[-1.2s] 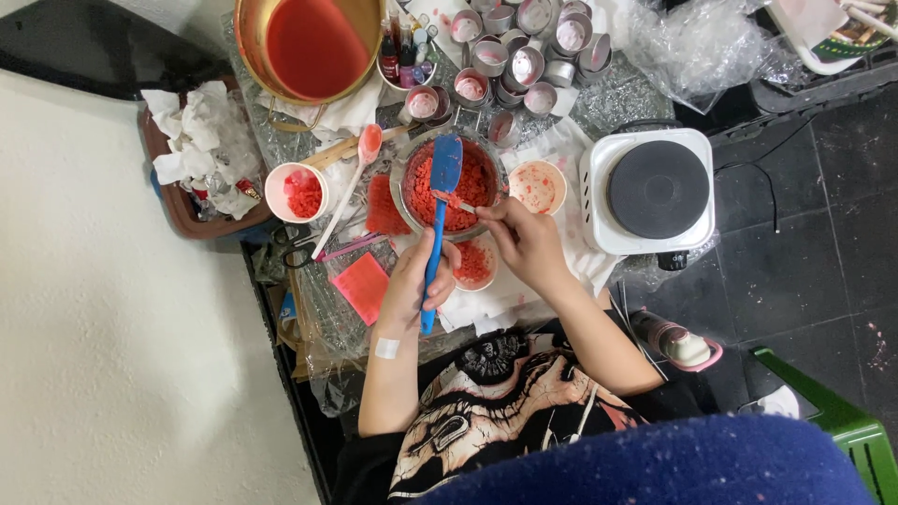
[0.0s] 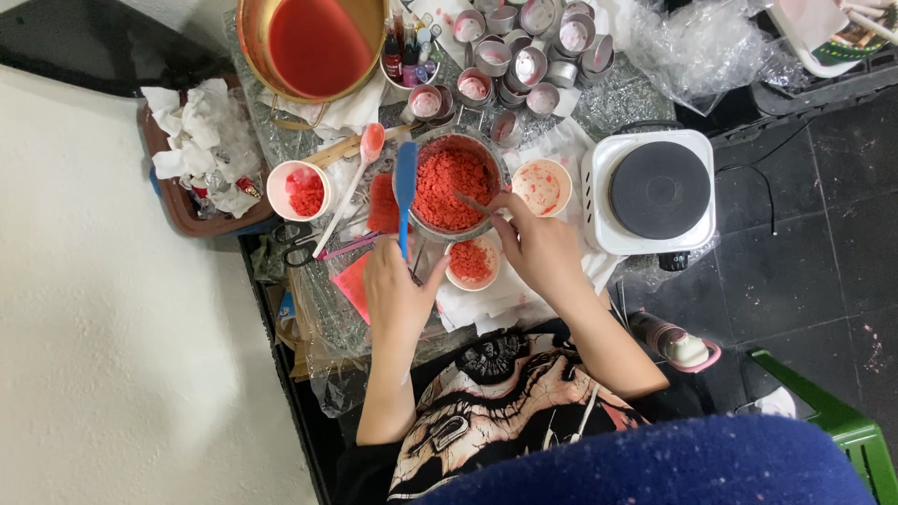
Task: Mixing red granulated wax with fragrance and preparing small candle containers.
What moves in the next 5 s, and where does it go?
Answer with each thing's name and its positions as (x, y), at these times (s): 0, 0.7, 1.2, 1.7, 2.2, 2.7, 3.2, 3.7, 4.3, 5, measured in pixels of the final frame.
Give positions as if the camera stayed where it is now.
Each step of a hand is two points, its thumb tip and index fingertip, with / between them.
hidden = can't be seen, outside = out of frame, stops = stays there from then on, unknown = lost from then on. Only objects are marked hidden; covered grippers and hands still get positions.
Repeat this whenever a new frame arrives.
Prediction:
blue silicone spatula: (404, 222) (419, 234) (422, 233) (426, 233) (425, 231) (404, 230) (470, 256) (420, 229) (436, 246) (437, 249)
small metal knife: (481, 210) (496, 214) (504, 215) (504, 213) (512, 209) (499, 202) (480, 200) (481, 205) (479, 213) (475, 196)
left hand: (448, 257)/(407, 249) (447, 258)/(422, 265) (447, 257)/(426, 251) (447, 257)/(423, 256) (444, 258)/(422, 255) (429, 256)/(401, 242) (462, 277)/(444, 280) (419, 254)/(411, 263) (425, 262)/(442, 295) (426, 261)/(436, 298)
right hand: (495, 221)/(498, 205) (510, 229)/(513, 224) (520, 230)/(525, 222) (521, 227)/(520, 218) (521, 218)/(525, 208) (523, 218)/(511, 220) (509, 220)/(504, 221) (500, 220)/(499, 213) (503, 224)/(506, 212) (496, 214)/(495, 207)

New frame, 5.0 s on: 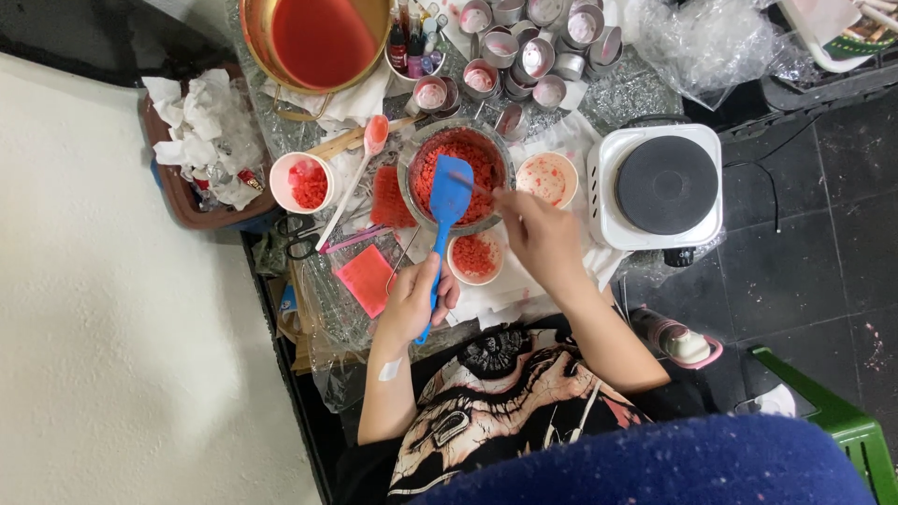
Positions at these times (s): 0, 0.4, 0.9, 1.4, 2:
small metal knife: (480, 189) (477, 204) (489, 178) (483, 223) (481, 216)
left hand: (430, 255)/(439, 292) (429, 254)/(439, 289) (432, 258)/(441, 290) (435, 260)/(442, 278) (438, 257)/(437, 273)
right hand: (500, 208)/(499, 201) (491, 219)/(489, 209) (505, 198)/(503, 186) (492, 224)/(488, 213) (492, 222)/(485, 215)

